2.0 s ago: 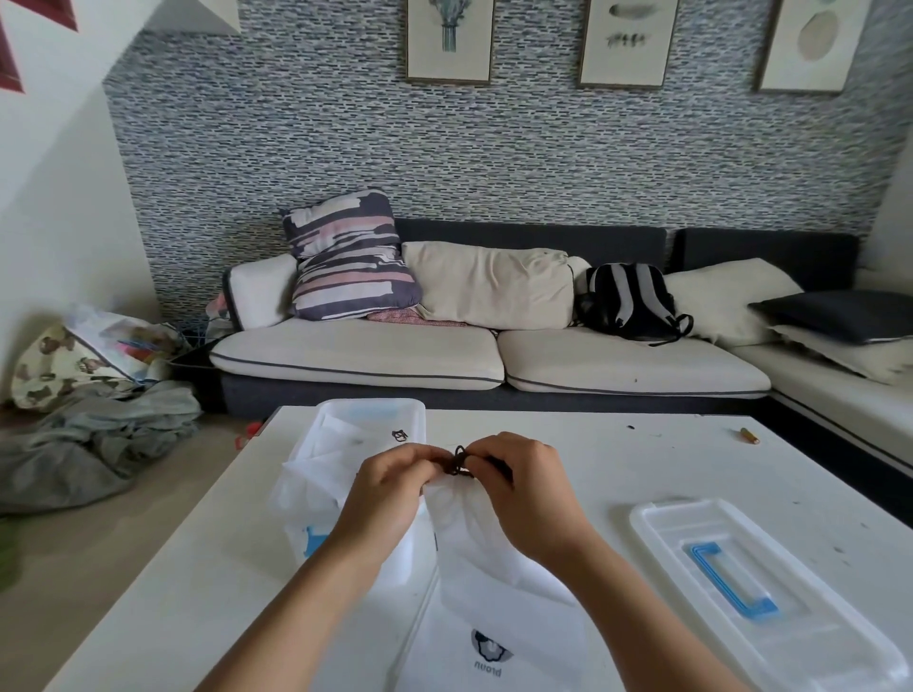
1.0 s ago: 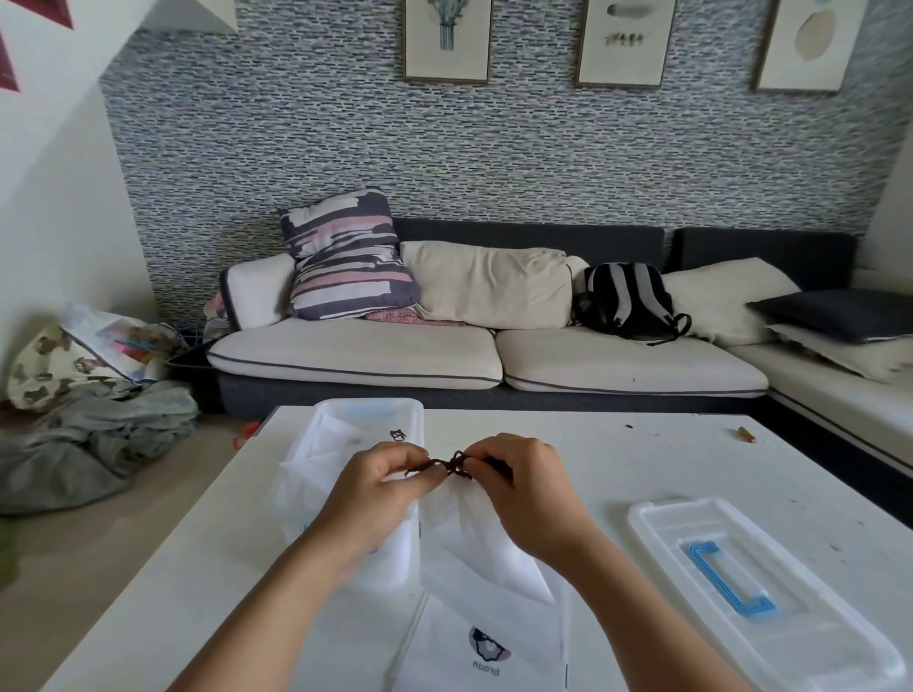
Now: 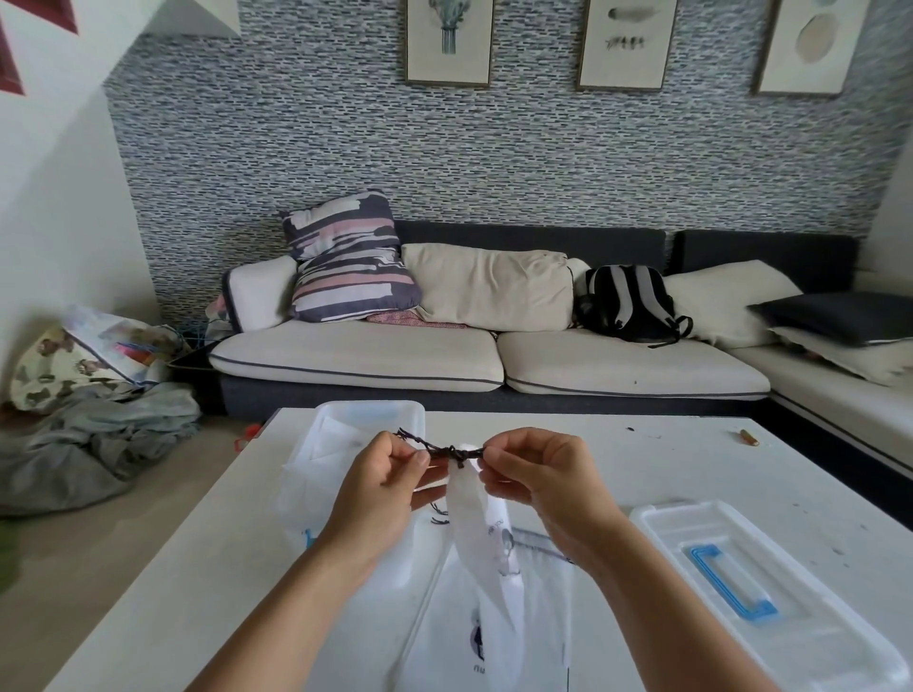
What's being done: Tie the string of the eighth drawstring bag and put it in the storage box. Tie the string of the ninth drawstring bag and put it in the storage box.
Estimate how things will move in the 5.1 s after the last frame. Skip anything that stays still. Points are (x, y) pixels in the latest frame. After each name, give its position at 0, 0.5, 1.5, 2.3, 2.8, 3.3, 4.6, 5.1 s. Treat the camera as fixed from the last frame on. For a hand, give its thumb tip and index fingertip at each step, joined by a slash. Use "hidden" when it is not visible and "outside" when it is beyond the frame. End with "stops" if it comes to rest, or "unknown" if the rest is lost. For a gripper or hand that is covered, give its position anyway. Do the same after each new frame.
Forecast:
white drawstring bag with bear print: (488, 556) (498, 550) (497, 551) (532, 527) (430, 479) (233, 458) (380, 489) (380, 489)
white drawstring bag with bear print: (468, 638) (468, 638) (468, 638) (468, 638) (468, 638) (468, 638) (487, 631) (535, 571)
left hand: (418, 451)/(421, 466) (426, 451)/(428, 463) (405, 440)/(409, 451) (440, 442)/(453, 440) (429, 472)/(422, 476) (304, 442)/(293, 421) (402, 473)/(399, 473) (462, 501)/(430, 474)
right hand: (487, 459)/(486, 460) (489, 455)/(492, 444) (489, 454)/(494, 432) (452, 475)/(462, 440) (516, 401)/(469, 434) (383, 449)/(387, 416) (524, 568)/(533, 539) (556, 490)/(564, 477)

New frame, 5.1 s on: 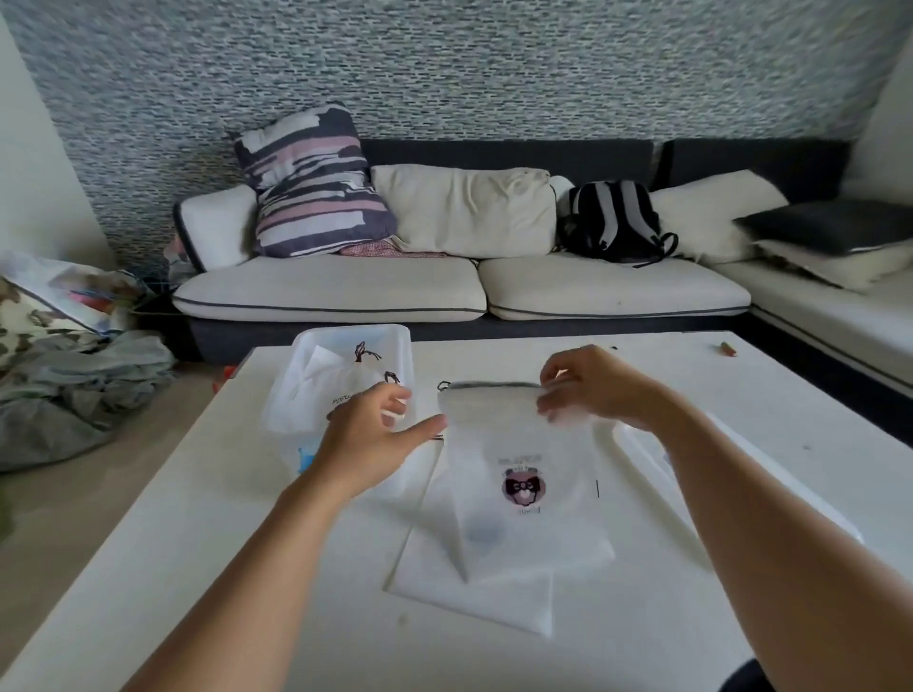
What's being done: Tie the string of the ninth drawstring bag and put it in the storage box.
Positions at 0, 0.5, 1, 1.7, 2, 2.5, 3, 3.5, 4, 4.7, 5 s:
white drawstring bag with bear print: (522, 481) (480, 498) (437, 464) (434, 462) (427, 448) (455, 417) (449, 501) (486, 484) (457, 464) (487, 545) (474, 555)
left hand: (446, 420)/(412, 396) (405, 350)/(410, 366) (351, 349)/(372, 374) (341, 341)/(340, 352) (246, 362)/(241, 359) (232, 340)/(245, 349) (400, 357)/(426, 351) (304, 343)/(332, 340) (275, 339)/(296, 352) (443, 380)/(451, 381) (463, 410)/(484, 413)
right hand: (542, 404)/(550, 391) (547, 357)/(563, 390) (549, 321)/(548, 369) (571, 329)/(588, 356) (630, 330)/(640, 351) (623, 322)/(638, 342) (536, 349)/(517, 343) (578, 321)/(560, 338) (577, 331)/(557, 331) (500, 359)/(491, 367) (452, 385)/(436, 388)

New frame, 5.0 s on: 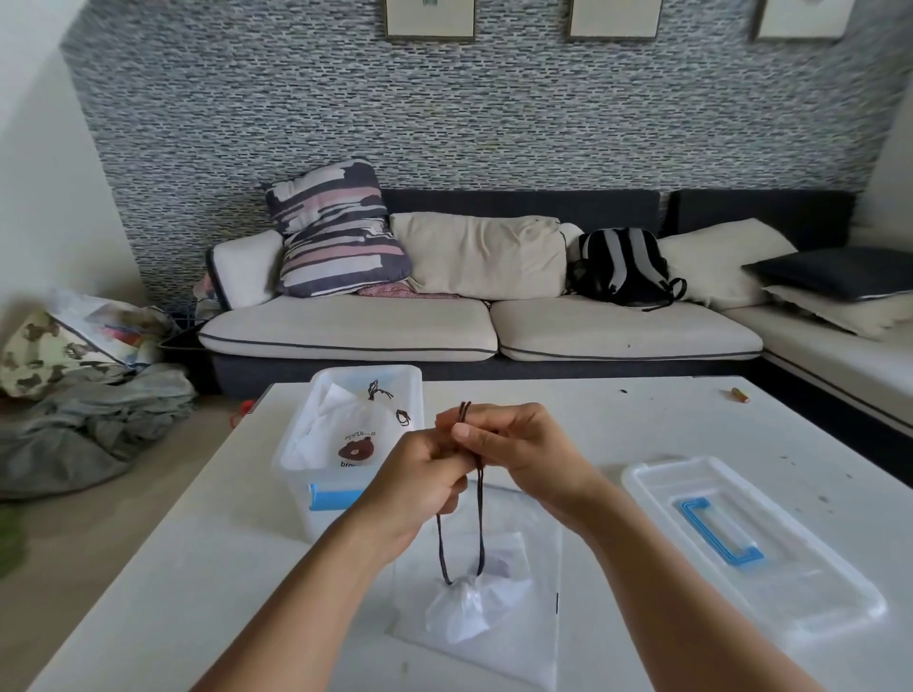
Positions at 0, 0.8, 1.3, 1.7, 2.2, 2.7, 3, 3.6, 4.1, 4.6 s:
white drawstring bag with bear print: (475, 599) (476, 582) (471, 549) (463, 551) (454, 579) (452, 562) (451, 503) (466, 529) (488, 518) (480, 522)
left hand: (469, 455)/(488, 459) (457, 424)/(477, 438) (433, 417)/(453, 423) (449, 397)/(466, 393) (435, 404)/(454, 403) (416, 401)/(431, 403) (323, 392)/(338, 392) (364, 404)/(377, 415) (454, 471)/(442, 505) (448, 412)/(448, 451)
right hand: (459, 431)/(444, 433) (482, 418)/(474, 425) (460, 467)/(475, 472) (459, 400)/(458, 471) (475, 411)/(462, 416) (510, 395)/(503, 399) (558, 390)/(549, 400) (487, 492)/(505, 499) (506, 457)/(511, 478) (463, 438)/(507, 461)

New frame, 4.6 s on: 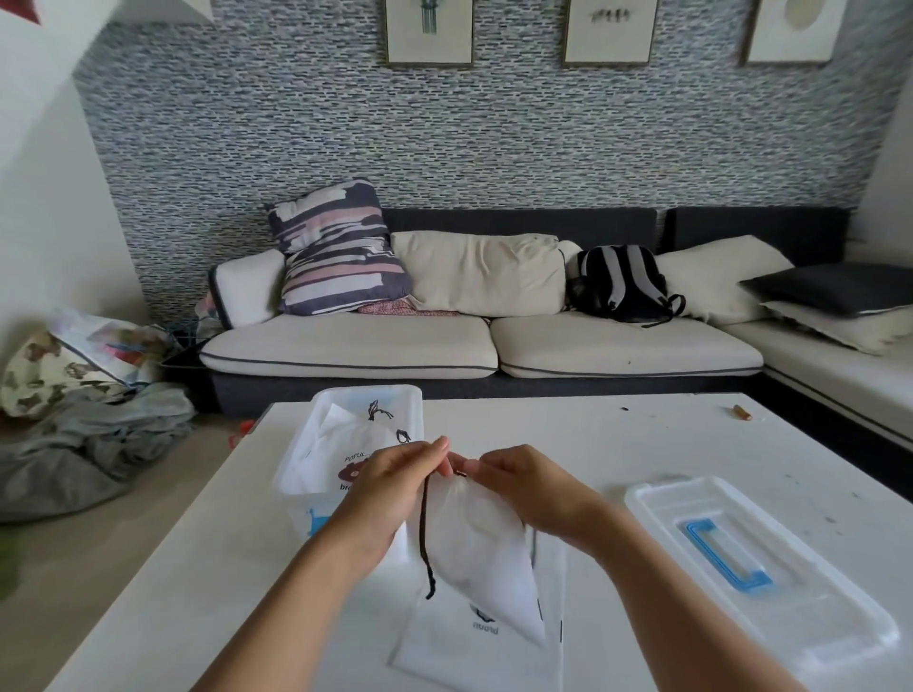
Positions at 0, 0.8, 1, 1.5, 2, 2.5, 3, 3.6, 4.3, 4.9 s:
white drawstring bag with bear print: (481, 549) (473, 539) (463, 573) (471, 579) (466, 560) (463, 567) (460, 570) (453, 583) (448, 581) (452, 568)
left hand: (448, 436)/(448, 476) (444, 445)/(462, 462) (456, 450)/(471, 482) (457, 474)/(475, 509) (458, 459)/(480, 481) (462, 461)/(483, 476) (454, 461)/(458, 489) (464, 483)/(462, 520) (454, 484)/(475, 475) (461, 483)/(476, 477)
right hand: (463, 463)/(508, 486) (484, 471)/(480, 482) (483, 493)/(482, 505) (470, 485)/(458, 472) (479, 452)/(479, 462) (477, 444)/(468, 451) (463, 519)/(449, 548) (464, 481)/(467, 484) (481, 447)/(486, 464) (485, 437)/(486, 454)

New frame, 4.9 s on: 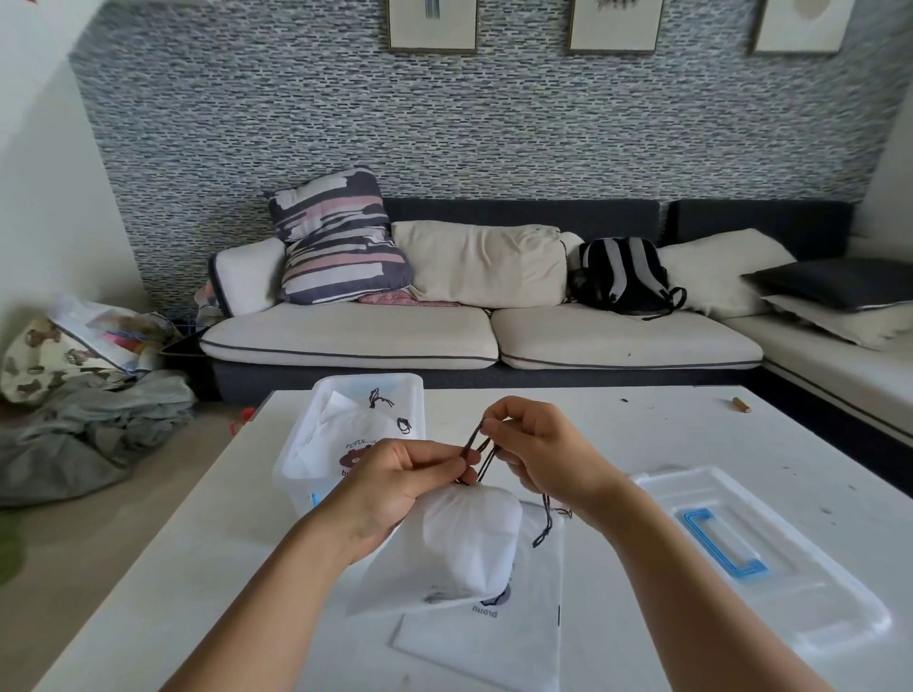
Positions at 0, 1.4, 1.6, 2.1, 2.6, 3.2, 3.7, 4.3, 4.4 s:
white drawstring bag with bear print: (454, 549) (452, 523) (444, 505) (440, 497) (432, 523) (439, 535) (435, 527) (449, 542) (453, 550)
left hand: (464, 466)/(478, 461) (437, 431)/(460, 447) (426, 426)/(452, 436) (412, 419)/(440, 431) (431, 428)/(458, 444) (433, 424)/(460, 444) (433, 429)/(459, 442) (445, 435)/(470, 458) (446, 437)/(471, 462)
right hand: (487, 423)/(488, 439) (484, 428)/(486, 444) (482, 433)/(484, 455) (489, 463)/(479, 470) (461, 468)/(472, 474) (456, 441)/(468, 446) (455, 464)/(467, 458) (467, 434)/(461, 428) (463, 438)/(454, 423)

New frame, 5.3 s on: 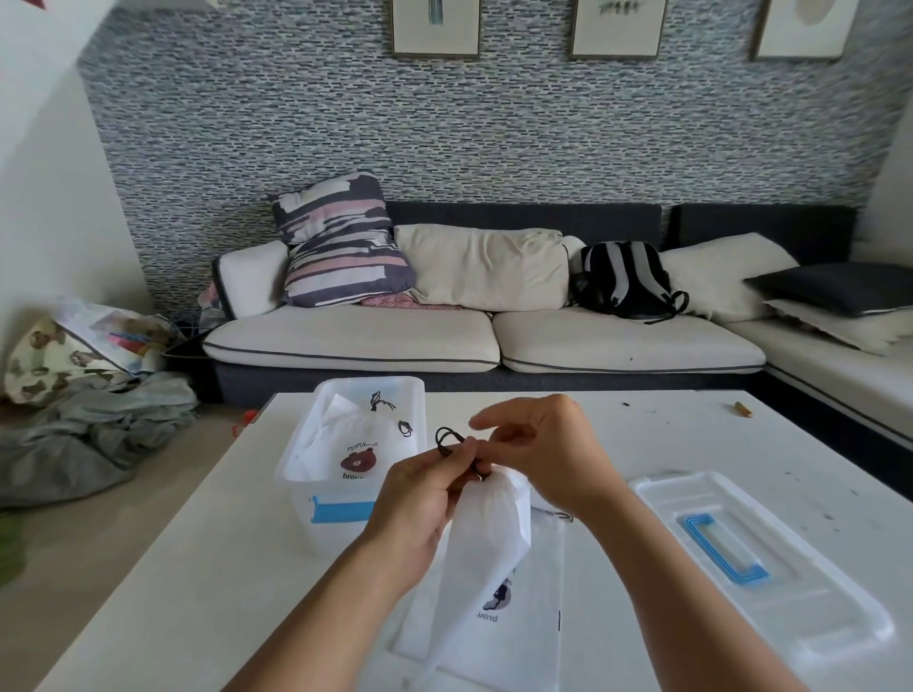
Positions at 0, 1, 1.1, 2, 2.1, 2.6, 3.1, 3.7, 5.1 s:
white drawstring bag with bear print: (478, 556) (457, 544) (459, 544) (457, 517) (456, 517) (455, 521) (474, 551) (453, 556) (466, 540)
left hand: (475, 445)/(491, 462) (477, 453)/(481, 454) (478, 452)/(484, 456) (465, 441)/(465, 441) (463, 443)/(462, 438) (460, 439)/(464, 438) (457, 462)/(478, 448) (470, 444)/(473, 435) (460, 451)/(468, 457)
right hand: (477, 447)/(474, 423) (479, 458)/(473, 460) (482, 459)/(475, 462) (484, 453)/(488, 452) (483, 454)/(486, 452) (477, 456)/(478, 453) (468, 472)/(480, 464) (470, 464)/(468, 463) (481, 456)/(475, 442)

